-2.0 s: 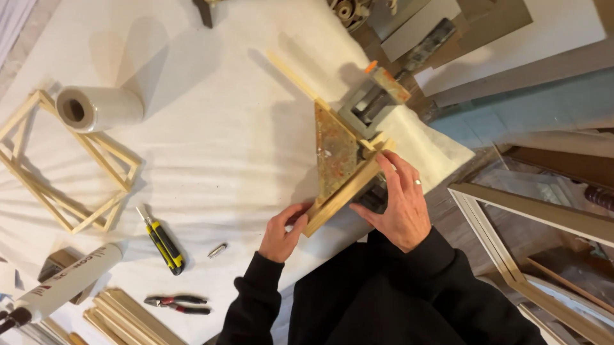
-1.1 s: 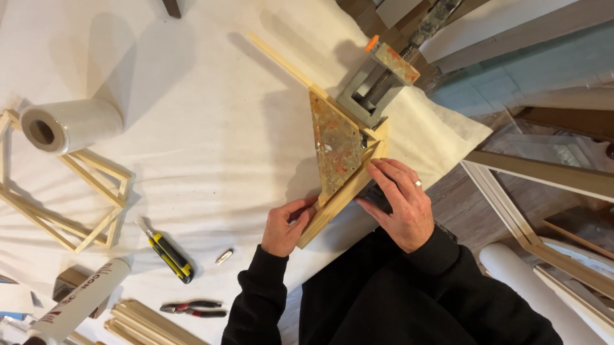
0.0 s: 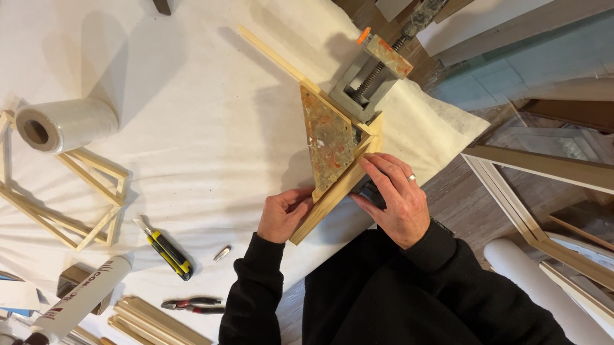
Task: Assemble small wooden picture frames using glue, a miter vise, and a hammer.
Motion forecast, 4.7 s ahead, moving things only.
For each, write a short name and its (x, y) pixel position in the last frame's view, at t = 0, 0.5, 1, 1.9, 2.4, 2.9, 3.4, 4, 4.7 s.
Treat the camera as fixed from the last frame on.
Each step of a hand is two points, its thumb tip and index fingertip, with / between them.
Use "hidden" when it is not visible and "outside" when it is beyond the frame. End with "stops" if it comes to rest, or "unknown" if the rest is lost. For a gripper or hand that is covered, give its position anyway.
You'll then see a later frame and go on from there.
right hand: (355, 198)/(363, 159) (363, 201)/(374, 156) (385, 157)/(396, 141) (382, 142)/(387, 130) (395, 150)/(404, 148) (415, 146)/(418, 138) (411, 127)/(422, 124) (419, 241)/(430, 215) (433, 220)/(415, 226)

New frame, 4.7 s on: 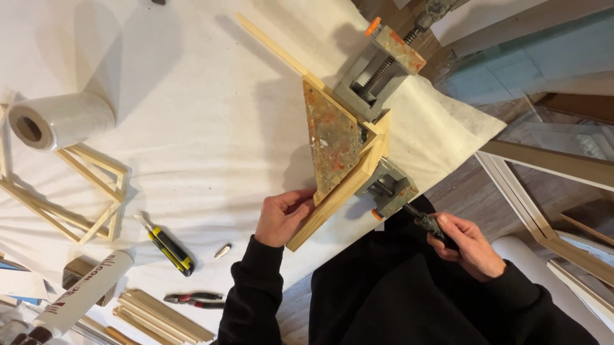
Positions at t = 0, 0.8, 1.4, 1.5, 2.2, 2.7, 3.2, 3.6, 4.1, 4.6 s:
right hand: (444, 219)/(424, 224) (422, 227)/(415, 214) (425, 226)/(419, 229) (417, 236)/(423, 222) (372, 211)/(343, 181) (378, 213)/(352, 176) stops

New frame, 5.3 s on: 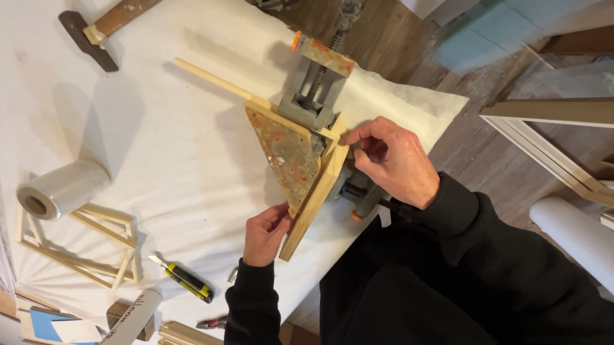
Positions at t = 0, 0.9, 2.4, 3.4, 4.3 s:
mitered wooden frame strip: (315, 199) (308, 202) (309, 201) (308, 203) (325, 175)
metal miter vise with screw handles: (305, 146) (305, 146) (311, 138) (307, 143) (332, 108)
left hand: (289, 217)/(292, 202) (290, 216)/(293, 200) (284, 216)/(289, 201) (283, 215)/(288, 202) (425, 180)/(430, 174)
right hand: (358, 154)/(351, 140) (333, 146)/(343, 121) (421, 207)/(404, 206) (410, 207)/(401, 213) (418, 88)/(405, 80)

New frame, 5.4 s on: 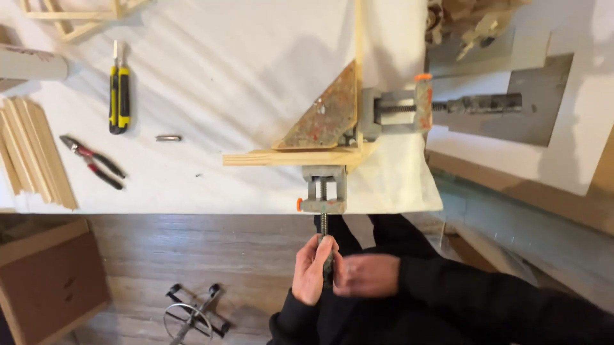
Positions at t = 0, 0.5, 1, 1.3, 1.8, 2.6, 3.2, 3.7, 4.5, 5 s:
metal miter vise with screw handles: (342, 129) (350, 126) (350, 127) (351, 129) (353, 118) stops
tiny metal nail: (199, 175) (199, 175) (199, 175) (199, 175) (199, 175) (262, 190) (334, 207) (402, 217) (409, 245) hidden
left hand: (328, 235)/(336, 246) (335, 226)/(339, 233) (340, 218)/(337, 230) (339, 216)/(335, 230) (199, 177)/(189, 169) (200, 162)/(197, 159) (330, 213)/(328, 207) (395, 221)/(390, 215) (381, 256)/(398, 250) (366, 163)/(362, 156)
right hand: (353, 303)/(348, 293) (457, 124)/(471, 100) (444, 124)/(459, 109) (447, 125)/(459, 114) (488, 144)/(498, 136) (275, 230)/(279, 219) (349, 211)/(346, 202) (419, 218)/(414, 205) (421, 246)/(419, 232) (409, 135)/(408, 125)

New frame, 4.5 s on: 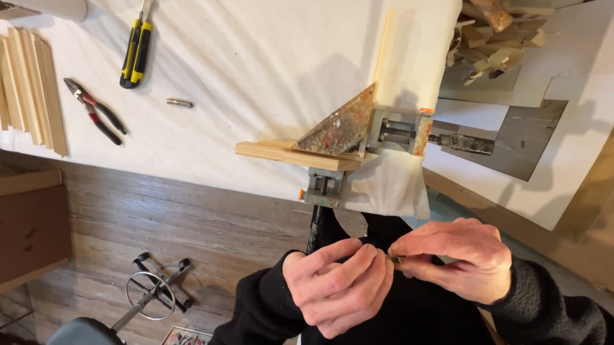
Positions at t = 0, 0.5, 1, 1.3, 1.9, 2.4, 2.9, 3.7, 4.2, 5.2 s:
wooden-handled hammer: hidden hidden hidden (503, 66) (412, 191) (407, 191) (402, 190) (395, 187) (387, 185) (487, 267)
left hand: (368, 265)/(387, 262) (360, 175)/(359, 169) (354, 160)/(353, 155) (355, 163)/(354, 159) (355, 160)/(354, 157) (357, 159)/(356, 156) (355, 159)/(353, 156) (354, 158)/(352, 153) (354, 159)/(352, 153) (365, 165)/(350, 110)
right hand: (401, 261)/(402, 249) (405, 158)/(406, 148) (471, 29)/(477, 34) (508, 70)/(489, 75) (427, 239)/(428, 217) (422, 241)/(430, 216) (417, 238)/(424, 214) (411, 236)/(418, 211) (405, 235)/(411, 207) outside/(469, 305)

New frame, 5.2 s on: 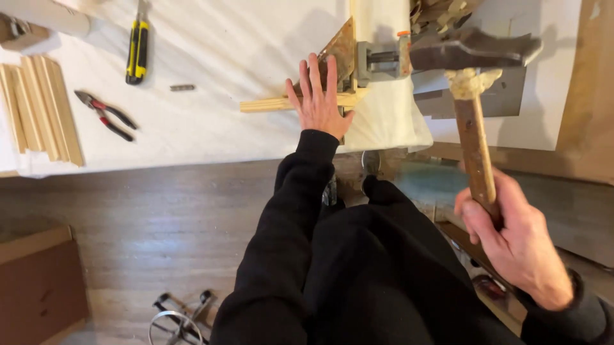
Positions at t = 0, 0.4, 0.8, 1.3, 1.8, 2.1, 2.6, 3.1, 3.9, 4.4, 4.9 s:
wooden-handled hammer: (472, 125) (424, 137) (392, 114) (380, 116) (394, 106) (395, 109) (381, 117) (400, 111) (387, 118) (490, 50) hidden
left hand: (353, 109)/(327, 55) (349, 106)/(331, 52) (345, 108)/(327, 54) (344, 108)/(326, 54) (344, 108)/(326, 54) (344, 109)/(326, 55) (344, 108)/(326, 56) (345, 109)/(327, 55) (345, 110)/(327, 58) (357, 114)/(345, 85) (355, 166)/(338, 169)
right hand: (466, 202)/(468, 165) (440, 194)/(439, 179) (409, 161)/(417, 157) (407, 160)/(413, 154) (408, 155)/(415, 149) (407, 156)/(413, 149) (408, 161)/(416, 156) (410, 156)/(417, 151) (413, 155)/(422, 152) (507, 94)/(498, 96) outside

